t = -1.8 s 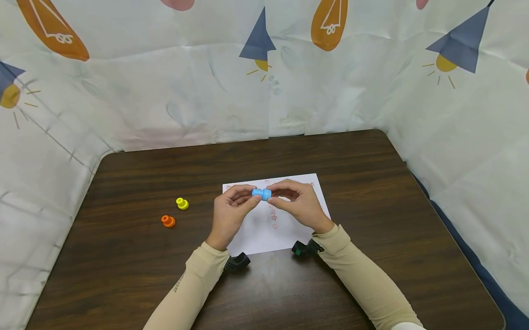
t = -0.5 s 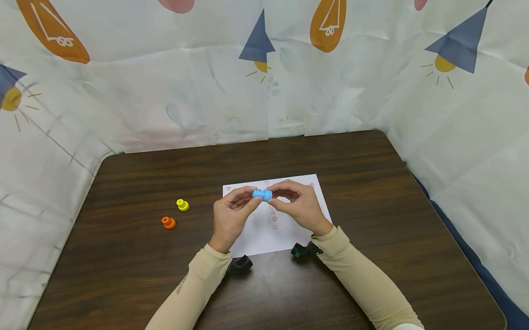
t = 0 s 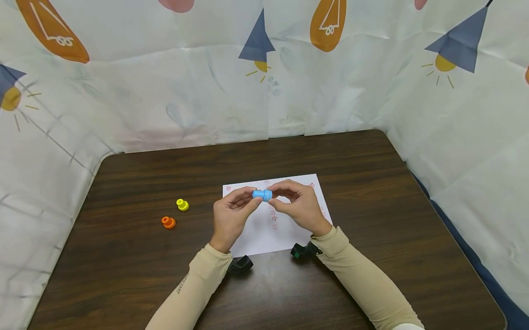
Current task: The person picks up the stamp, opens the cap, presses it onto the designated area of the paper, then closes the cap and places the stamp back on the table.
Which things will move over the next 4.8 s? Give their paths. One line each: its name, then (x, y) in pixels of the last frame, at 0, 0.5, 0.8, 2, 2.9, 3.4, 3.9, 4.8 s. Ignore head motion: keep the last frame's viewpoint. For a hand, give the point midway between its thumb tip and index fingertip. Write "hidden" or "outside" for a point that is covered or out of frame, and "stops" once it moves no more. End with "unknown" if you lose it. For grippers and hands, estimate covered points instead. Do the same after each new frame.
blue stamp: (260, 194) (261, 194) (261, 194) (260, 195) (260, 192) (263, 198) (265, 205) (273, 224)
blue stamp cap: (269, 195) (270, 195) (270, 195) (270, 195) (286, 184) (303, 181) (312, 181) (323, 174)
left hand: (250, 197) (251, 197) (251, 197) (251, 197) (250, 195) (253, 200) (254, 207) (266, 226)
right hand: (261, 198) (261, 198) (261, 197) (261, 197) (278, 187) (296, 182) (305, 181) (317, 175)

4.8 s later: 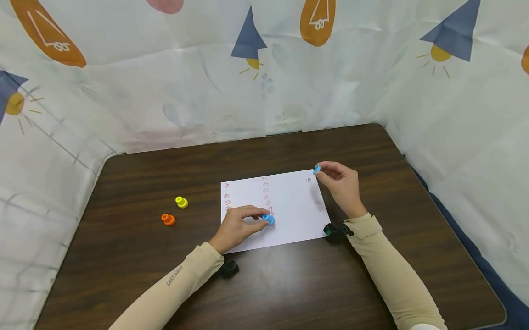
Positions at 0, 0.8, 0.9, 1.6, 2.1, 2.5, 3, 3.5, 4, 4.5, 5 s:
blue stamp: (269, 219) (274, 227) (274, 228) (274, 228) (273, 229) (274, 230) (274, 231) (274, 231) (274, 232) (268, 219) (259, 209)
blue stamp cap: (317, 170) (323, 166) stops
left hand: (261, 221) (266, 230) (267, 231) (267, 231) (266, 232) (267, 233) (268, 235) (268, 235) (267, 235) (261, 222) (251, 212)
right hand: (311, 171) (318, 166) stops

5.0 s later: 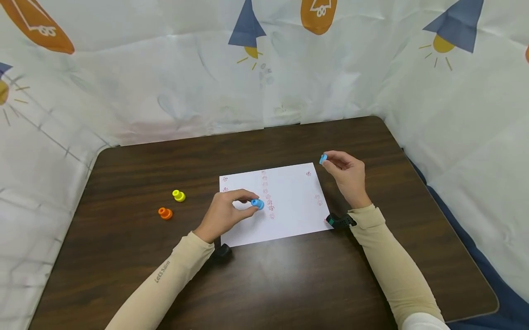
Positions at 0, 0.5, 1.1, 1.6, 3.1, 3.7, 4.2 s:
blue stamp: (258, 204) (244, 197) (232, 192) (227, 191) (222, 190) (225, 191) (227, 193)
blue stamp cap: (323, 159) (314, 159) (297, 161) (278, 163) (234, 190) stops
left hand: (249, 206) (236, 199) (222, 194) (216, 192) (211, 191) (214, 193) (216, 194)
right hand: (318, 158) (308, 159) (290, 160) (271, 163) (227, 192) (227, 194) (226, 197)

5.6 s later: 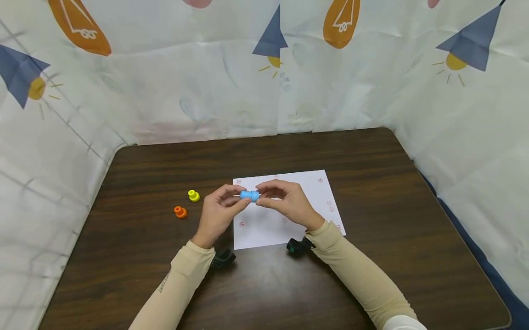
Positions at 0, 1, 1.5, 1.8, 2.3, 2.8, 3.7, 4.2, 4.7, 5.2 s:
blue stamp: (249, 195) (206, 203) (183, 210) (172, 211) (159, 214) (160, 216) (166, 212) stops
blue stamp cap: (256, 196) (213, 205) (189, 212) (178, 213) (166, 215) stops
left hand: (239, 197) (197, 204) (173, 211) (161, 213) (147, 215) (149, 217) (156, 213) (157, 210) (156, 200) (173, 193)
right hand: (249, 197) (296, 191) (315, 194) (319, 197) (322, 204) unknown

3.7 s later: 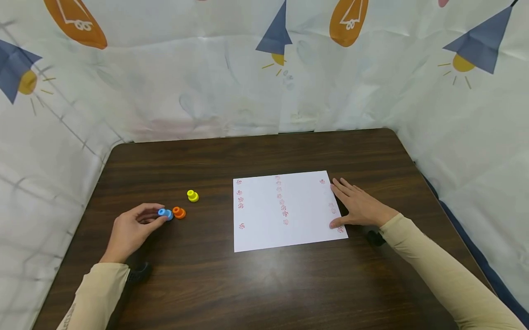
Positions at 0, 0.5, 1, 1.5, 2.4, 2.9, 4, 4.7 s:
yellow stamp: (193, 195) (193, 195) (193, 195) (193, 195) (197, 197) (198, 198) (201, 192) (214, 193)
left hand: (154, 214) (155, 211) (154, 201) (172, 194) (185, 197) (186, 197) (187, 191) (199, 192)

